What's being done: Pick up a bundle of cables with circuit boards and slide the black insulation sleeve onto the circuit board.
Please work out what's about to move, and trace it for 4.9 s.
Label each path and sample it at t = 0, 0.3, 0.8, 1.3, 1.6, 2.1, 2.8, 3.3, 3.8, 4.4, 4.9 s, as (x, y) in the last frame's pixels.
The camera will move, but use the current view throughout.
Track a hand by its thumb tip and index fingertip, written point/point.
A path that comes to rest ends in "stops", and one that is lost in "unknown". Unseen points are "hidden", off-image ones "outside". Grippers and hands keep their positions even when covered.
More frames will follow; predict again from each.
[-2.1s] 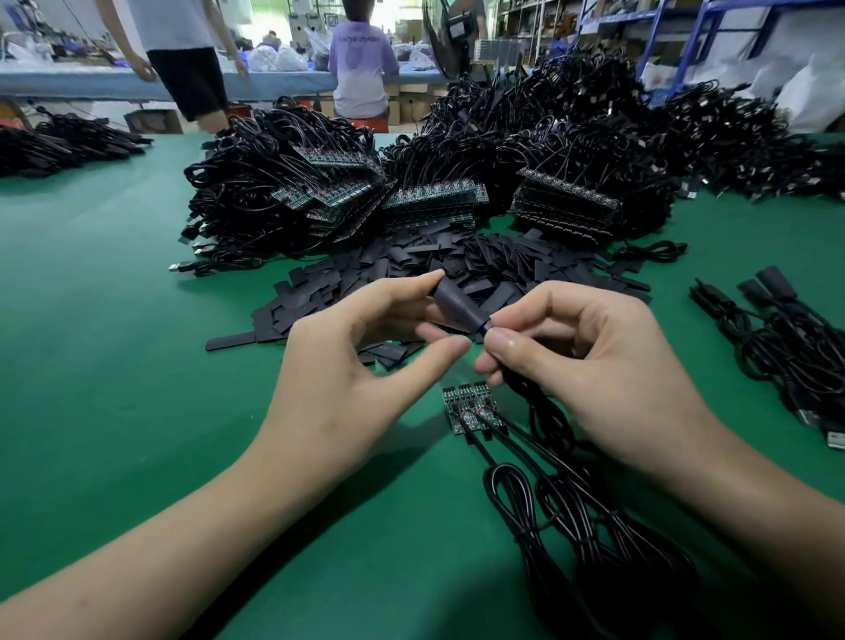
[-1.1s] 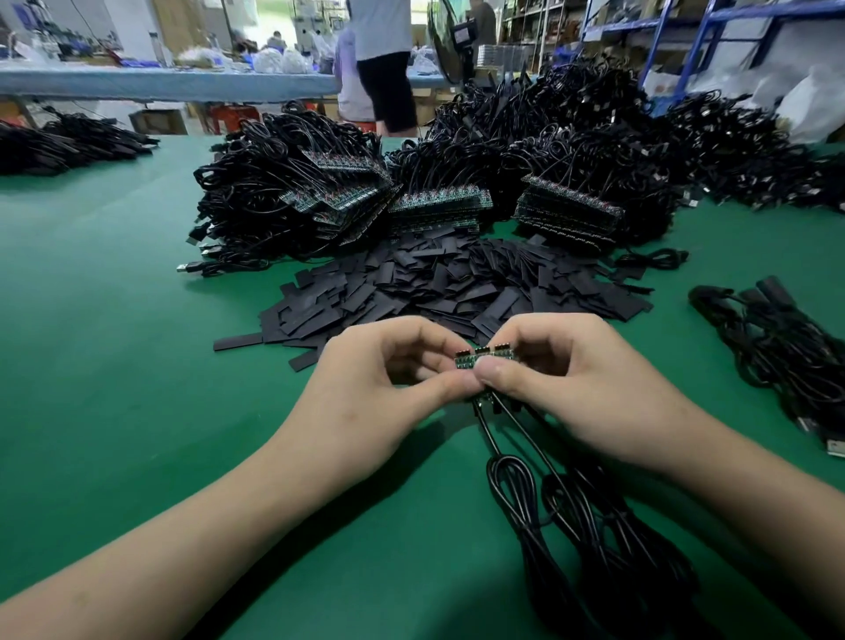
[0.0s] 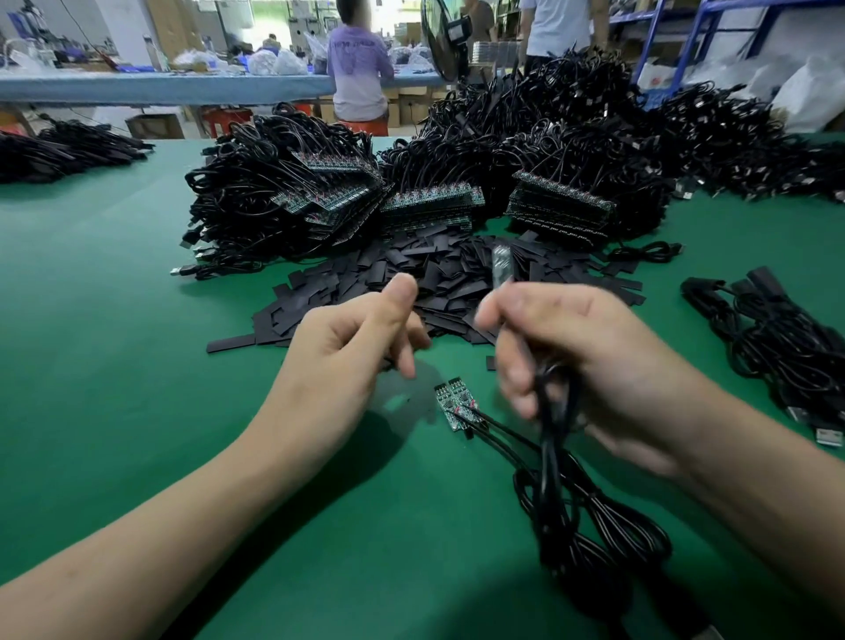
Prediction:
black USB cable with circuit board: (554, 442) (643, 398) (609, 429) (605, 435) (602, 435) (593, 443) (580, 457) (600, 453) (594, 453) (595, 449) (592, 443)
black insulation sleeve: (492, 363) (492, 363) (492, 363) (519, 389) (514, 386) (512, 352) (429, 349) (434, 361) (443, 372) stops
left hand: (415, 280)/(423, 368) (478, 366)/(498, 343) (514, 354)/(511, 350) (521, 367)/(507, 364) (509, 386)/(494, 375) (502, 359)/(496, 342) (447, 359)/(442, 332) (450, 370)/(447, 341) (463, 384)/(462, 355) stops
right hand: (499, 296)/(482, 330) (544, 310)/(548, 349) (518, 324)/(543, 359) (519, 322)/(543, 355) (516, 322)/(537, 355) (500, 337)/(523, 374) (492, 353)/(496, 383) (486, 367)/(498, 395) (481, 366)/(483, 391) (487, 382)/(482, 405) (491, 374)/(484, 397)

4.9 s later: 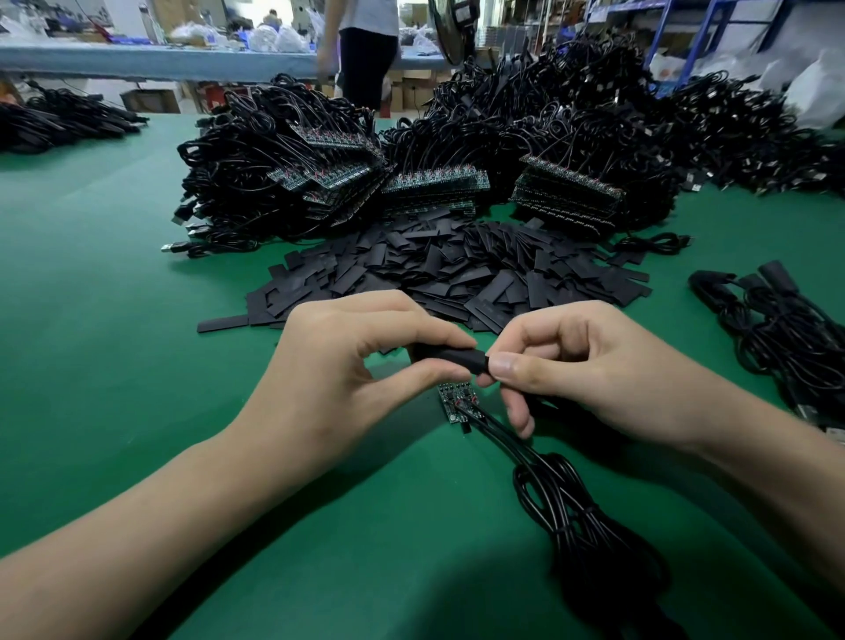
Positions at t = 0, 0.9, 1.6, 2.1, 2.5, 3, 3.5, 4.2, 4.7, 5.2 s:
black USB cable with circuit board: (601, 435) (559, 418) (734, 353) (772, 333) (772, 333) (772, 333) hidden hidden hidden hidden
black USB cable with circuit board: (586, 515) (586, 515) (586, 515) (591, 508) (584, 496) (580, 492) (582, 436) (636, 433) (631, 443) (632, 468)
black USB cable with circuit board: (548, 515) (548, 515) (548, 515) (550, 512) (544, 504) (524, 521) (472, 492) (420, 492) stops
black insulation sleeve: (452, 358) (449, 315) (627, 246) (726, 262) stops
black insulation sleeve: hidden hidden hidden hidden hidden hidden hidden hidden (551, 353) (492, 318)
left hand: (465, 366)/(463, 338) (437, 323)/(428, 292) (486, 392)/(454, 368) (463, 381)/(450, 356) (468, 358)/(452, 358) (451, 363)/(458, 364) (421, 307)/(430, 307) (563, 350)/(532, 348) (547, 352)/(540, 350) (502, 335)/(493, 312)
right hand: (494, 361)/(486, 386) (476, 347)/(478, 361) (643, 266)/(645, 285) (466, 327)/(486, 358) (460, 327)/(483, 373) (460, 321)/(465, 373) (549, 248)/(546, 305) (582, 268)/(577, 301) (576, 266)/(584, 305) (506, 308)/(517, 341)

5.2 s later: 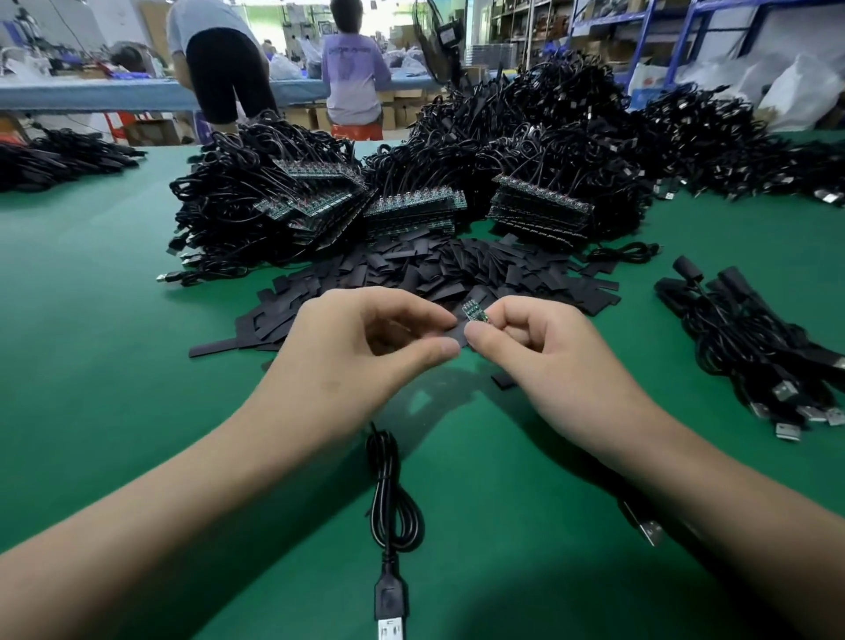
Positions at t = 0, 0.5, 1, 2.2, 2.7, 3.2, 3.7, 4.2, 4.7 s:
black USB cable with circuit board: (601, 468) (561, 459) (567, 469) (569, 468) (548, 447) (544, 459) (537, 452) (523, 437) (509, 446)
black insulation sleeve: (453, 334) (379, 350) (392, 363) (392, 380) (374, 363) (384, 374) (378, 368) (379, 360) (389, 332)
left hand: (461, 350)/(455, 328) (409, 364)/(411, 341) (420, 381)/(423, 354) (434, 400)/(431, 369) (425, 375)/(429, 344) (429, 382)/(432, 356) (426, 381)/(428, 350) (426, 371)/(423, 336) (430, 362)/(404, 292)
right hand: (466, 324)/(482, 354) (459, 338)/(468, 379) (452, 365)/(471, 402) (448, 361)/(457, 403) (450, 352)/(456, 368) (439, 369)/(443, 383) (438, 376)/(437, 377) (443, 368)/(436, 368) (445, 368)/(433, 368)

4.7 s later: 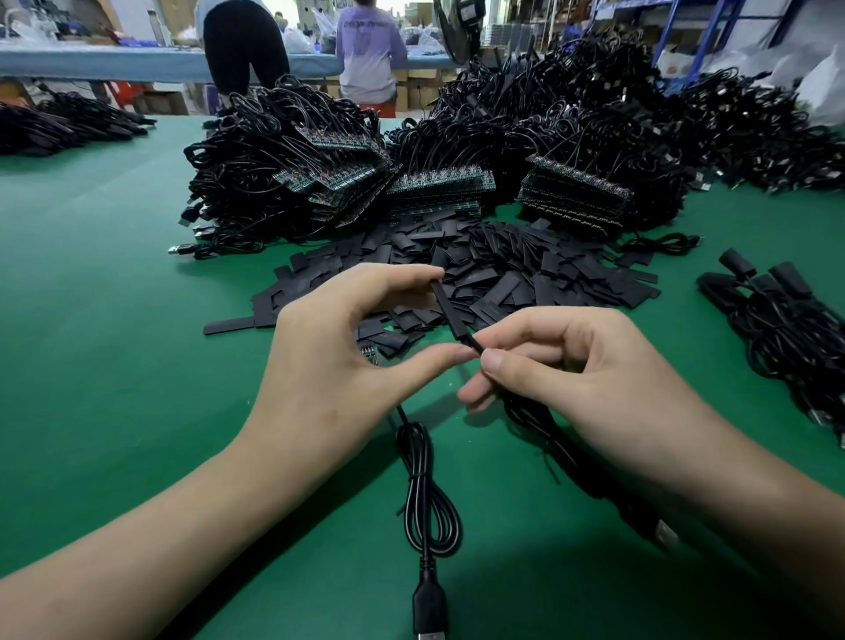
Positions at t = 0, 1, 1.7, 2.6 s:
black USB cable with circuit board: (568, 449) (778, 354) (765, 340) (765, 340)
black USB cable with circuit board: (424, 491) (421, 482) (455, 496) (581, 451)
black insulation sleeve: (452, 313) (722, 268) (697, 285) (697, 285)
left hand: (471, 349)/(442, 271) (381, 334)/(382, 333) (438, 303)/(420, 300) (427, 335)/(422, 318)
right hand: (484, 357)/(472, 357) (741, 291)/(761, 288) (494, 315)/(482, 328) (486, 334)/(481, 368)

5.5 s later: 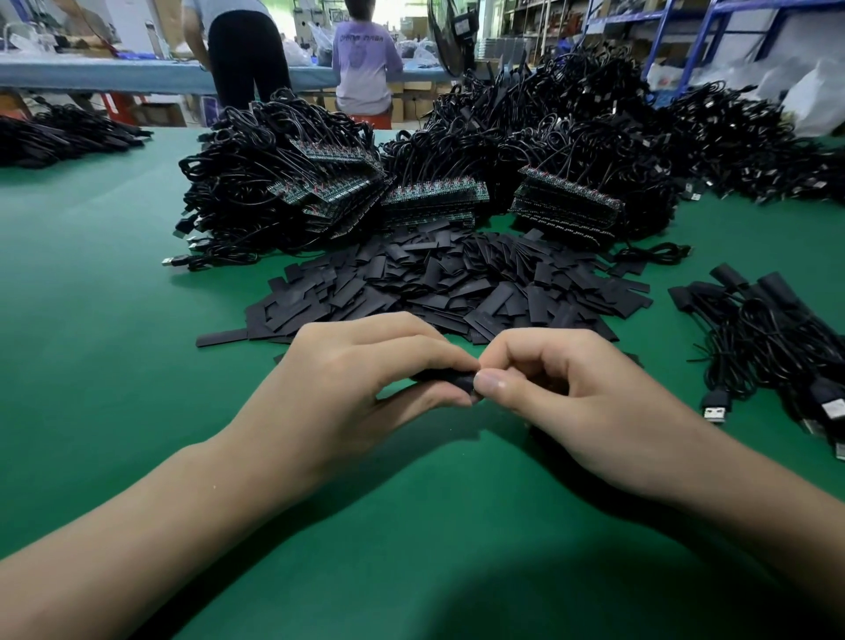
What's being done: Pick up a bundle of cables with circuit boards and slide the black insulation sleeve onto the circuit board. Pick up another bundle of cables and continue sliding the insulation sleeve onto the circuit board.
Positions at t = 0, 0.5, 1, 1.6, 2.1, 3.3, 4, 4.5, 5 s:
black USB cable with circuit board: (581, 468) (574, 464) (576, 457) (563, 469) (555, 479) (767, 409) (828, 345) hidden hidden
black insulation sleeve: (446, 379) (436, 366) (437, 353) (440, 315) (450, 328) (708, 297) (719, 306) stops
right hand: (477, 375)/(478, 406) (471, 371)/(479, 397) (479, 368)/(465, 375) (473, 377)/(448, 351) (463, 390)/(450, 364) (743, 348)/(711, 333) (599, 262)/(611, 265) (600, 251)/(596, 249) (616, 238)/(592, 262)

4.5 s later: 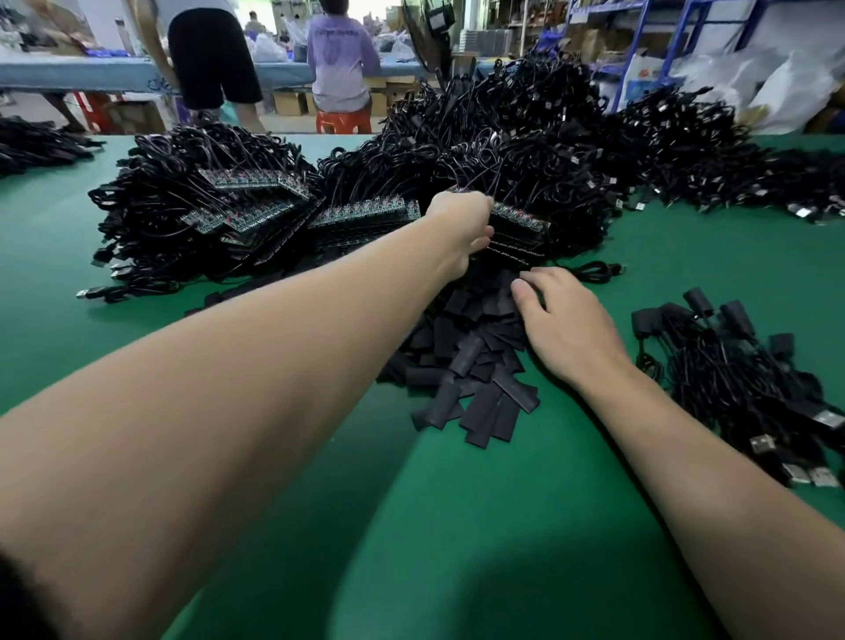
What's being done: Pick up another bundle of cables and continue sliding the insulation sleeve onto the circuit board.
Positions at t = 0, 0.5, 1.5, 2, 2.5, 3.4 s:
circuit board strip with bundle of black cables: (508, 205) (520, 205) (539, 144) (497, 223) (337, 524) (277, 576)
left hand: (481, 210)/(476, 206) (493, 197)/(489, 196) (516, 133)/(463, 117) unknown
right hand: (516, 280)/(520, 273) (528, 267)/(513, 288) (524, 264)/(505, 274) (531, 275)/(527, 272) (540, 238)/(521, 251) (388, 398)/(408, 389)

